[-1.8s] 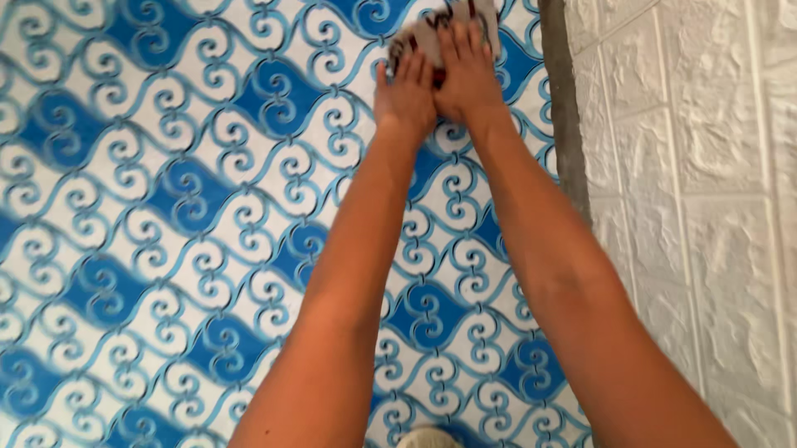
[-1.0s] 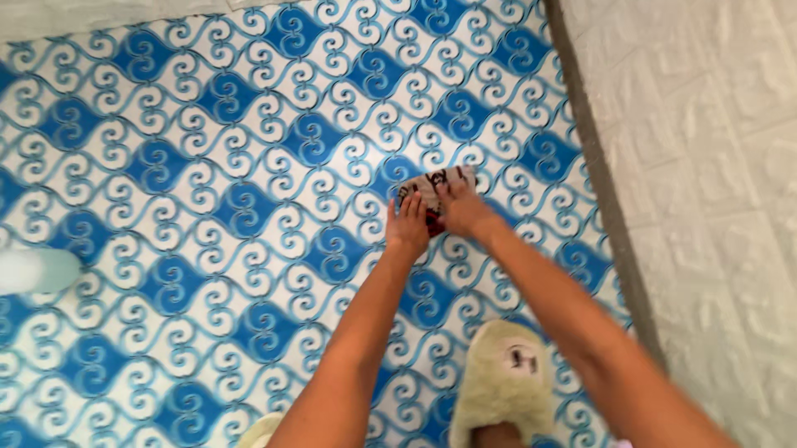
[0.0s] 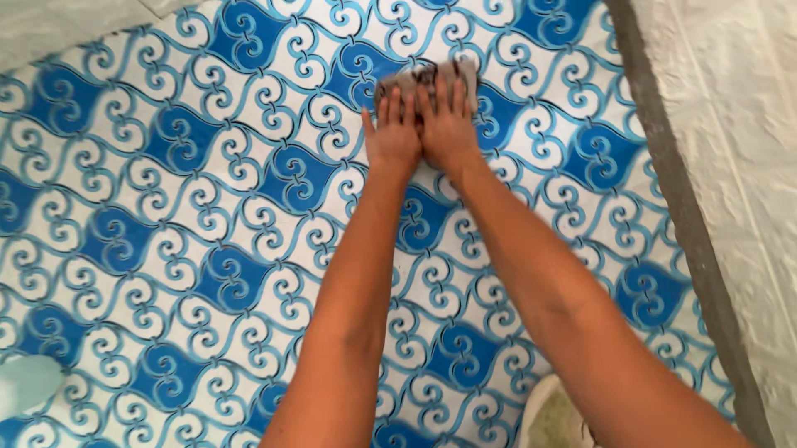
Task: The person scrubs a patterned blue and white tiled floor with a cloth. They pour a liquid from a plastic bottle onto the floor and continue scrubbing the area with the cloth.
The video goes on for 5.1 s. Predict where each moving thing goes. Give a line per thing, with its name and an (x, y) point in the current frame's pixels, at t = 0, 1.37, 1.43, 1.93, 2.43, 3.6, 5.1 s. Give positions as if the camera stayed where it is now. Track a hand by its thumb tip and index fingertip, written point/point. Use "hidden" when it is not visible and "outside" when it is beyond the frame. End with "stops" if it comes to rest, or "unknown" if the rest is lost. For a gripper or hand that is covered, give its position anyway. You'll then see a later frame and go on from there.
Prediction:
gray patterned cloth: (427, 93) (396, 144) (393, 162) (362, 261) (351, 223) (312, 65) (330, 288)
left hand: (417, 122)/(409, 93) (389, 184)/(384, 153) (387, 201)/(381, 170) (361, 298)/(350, 264) (349, 249)/(339, 220) (299, 86)/(295, 56) (324, 325)/(319, 289)
right hand: (417, 121)/(422, 84) (391, 176)/(385, 140) (388, 197)/(381, 161) (361, 286)/(351, 254) (349, 245)/(340, 212) unknown

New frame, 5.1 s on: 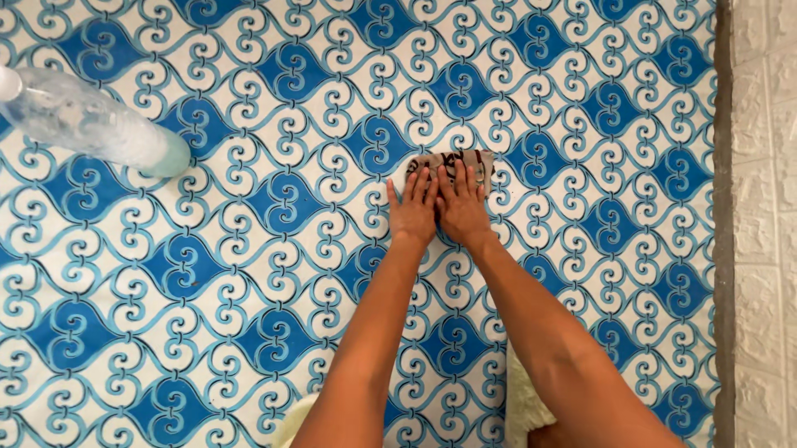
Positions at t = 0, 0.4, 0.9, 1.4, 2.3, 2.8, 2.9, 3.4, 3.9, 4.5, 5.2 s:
gray patterned cloth: (448, 178) (446, 184) (437, 173) (429, 101) outside (410, 80) (408, 98) (394, 180) (380, 176) (367, 189) (356, 130)
left hand: (430, 207)/(435, 177) (427, 212)/(432, 182) (416, 198)/(421, 168) (411, 122)/(414, 93) (408, 22)/outside (396, 108)/(396, 79) (394, 127)/(395, 98) (377, 208)/(379, 177) (363, 205)/(365, 174) (349, 219)/(346, 189) (340, 151)/(337, 127)
right hand: (439, 197)/(442, 168) (435, 203)/(440, 170) (425, 197)/(430, 163) (415, 124)/(421, 90) (412, 20)/outside (400, 107)/(402, 71) (397, 126)/(400, 89) (381, 209)/(382, 170) (366, 208)/(372, 166) (351, 213)/(349, 180) (340, 151)/(340, 117)

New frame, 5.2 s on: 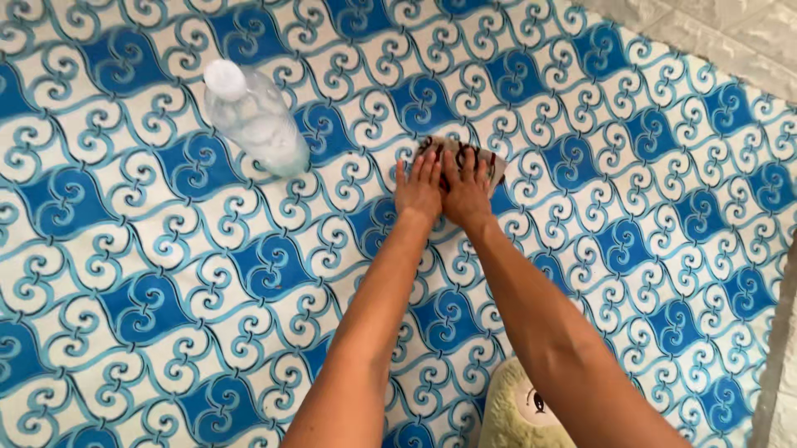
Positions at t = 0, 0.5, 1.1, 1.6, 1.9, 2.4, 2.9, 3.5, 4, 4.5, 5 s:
gray patterned cloth: (457, 167) (453, 167) (473, 74) (482, 7) (475, 30) (433, 144) (402, 205) (402, 156) (398, 172) (406, 71) outside
left hand: (434, 182)/(437, 158) (436, 190)/(431, 164) (454, 91)/(453, 66) (462, 34)/(462, 2) (457, 54)/(455, 27) (419, 169)/(414, 141) (392, 226)/(380, 201) (396, 174)/(392, 144) (394, 192)/(389, 163) (401, 86)/(394, 60) (397, 8)/outside
right hand: (436, 182)/(446, 151) (434, 187)/(444, 154) (454, 93)/(466, 61) (463, 29)/outside (457, 55)/(467, 21) (416, 170)/(425, 131) (395, 222)/(404, 189) (396, 172)/(405, 140) (395, 192)/(400, 161) (400, 92)/(407, 57) (398, 16)/outside

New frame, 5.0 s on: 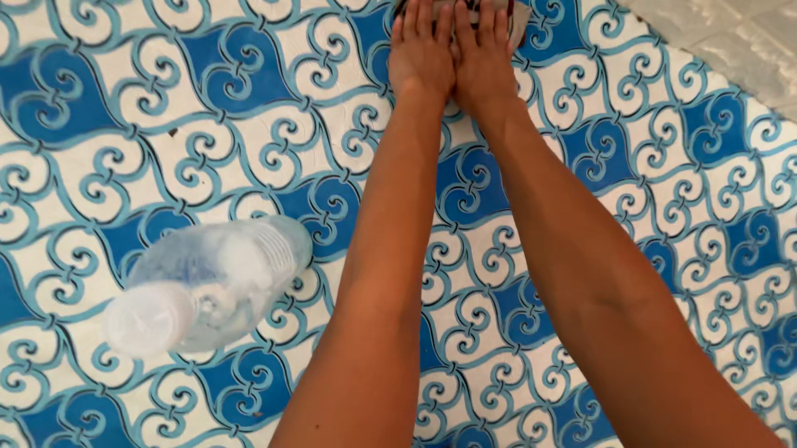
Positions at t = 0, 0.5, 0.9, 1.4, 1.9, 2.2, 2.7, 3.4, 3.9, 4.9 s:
gray patterned cloth: (458, 22) (429, 99) (403, 192) (372, 308) (366, 316) (359, 314) (366, 315) (505, 370) (554, 334) (587, 352)
left hand: (452, 46)/(447, 5) (424, 119)/(415, 81) (398, 215)/(386, 177) (365, 335)/(355, 293) (283, 352)/(268, 325) (297, 327)/(230, 301) (351, 346)/(344, 316) (490, 393)/(499, 358) (528, 353)/(541, 316) (564, 377)/(580, 337)
right hand: (450, 54)/(461, 10) (423, 125)/(427, 83) (395, 225)/(399, 186) (365, 344)/(365, 305) (361, 339)/(354, 305) (351, 338)/(346, 300) (362, 337)/(358, 297) (498, 394)/(507, 359) (531, 367)/(557, 327) (568, 379)/(595, 346)

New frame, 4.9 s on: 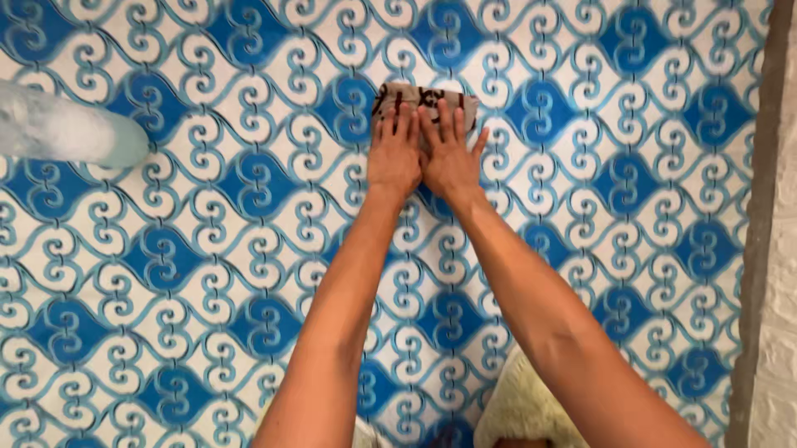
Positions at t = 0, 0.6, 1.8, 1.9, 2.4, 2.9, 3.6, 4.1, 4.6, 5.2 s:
gray patterned cloth: (422, 119) (469, 144) (531, 125) (543, 108) (575, 125) (617, 129) (661, 133) (683, 91) (675, 154) (683, 122)
left hand: (418, 152)/(412, 110) (465, 167)/(469, 128) (521, 150)/(533, 113) (533, 134)/(546, 95) (566, 147)/(577, 111) (605, 151)/(620, 116) (649, 153)/(664, 119) (669, 113)/(686, 78) (655, 178)/(671, 143) (634, 171)/(658, 125)
right hand: (421, 151)/(422, 109) (463, 169)/(474, 131) (522, 151)/(541, 115) (535, 136)/(554, 98) (570, 151)/(589, 117) (611, 152)/(629, 119) (653, 157)/(677, 125) (678, 115)/(699, 81) (666, 175)/(690, 144) (664, 133)/(688, 97)

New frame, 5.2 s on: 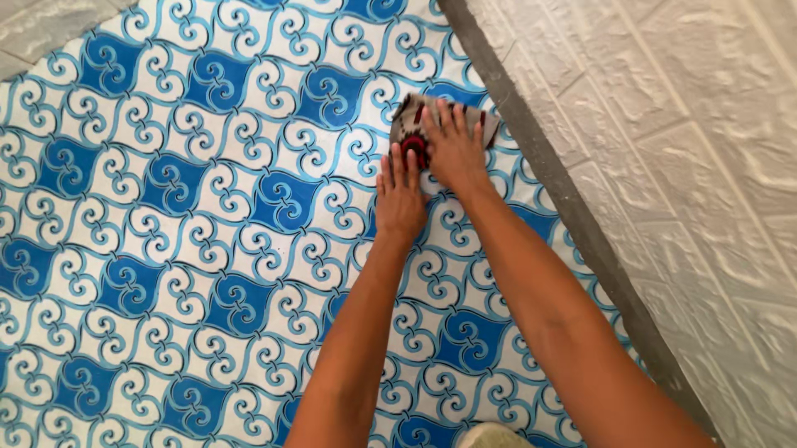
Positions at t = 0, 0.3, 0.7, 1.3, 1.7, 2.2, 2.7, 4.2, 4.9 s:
gray patterned cloth: (440, 131) (437, 119) (442, 174) (435, 228) (443, 225) (453, 228) (467, 222) (440, 15) (476, 63)
left hand: (425, 195)/(410, 150) (431, 199)/(409, 152) (409, 228)/(412, 216) (420, 243)/(414, 229) (447, 237)/(443, 227) (440, 228)/(431, 215) (450, 206)/(452, 201) (435, 182)/(411, 106) (433, 182)/(413, 108)
right hand: (431, 148)/(427, 110) (424, 142)/(425, 98) (426, 203)/(431, 161) (473, 204)/(470, 198) (485, 202)/(475, 192) (485, 191)/(480, 204) (490, 181)/(477, 184) (414, 36)/outside (466, 84)/(472, 52)

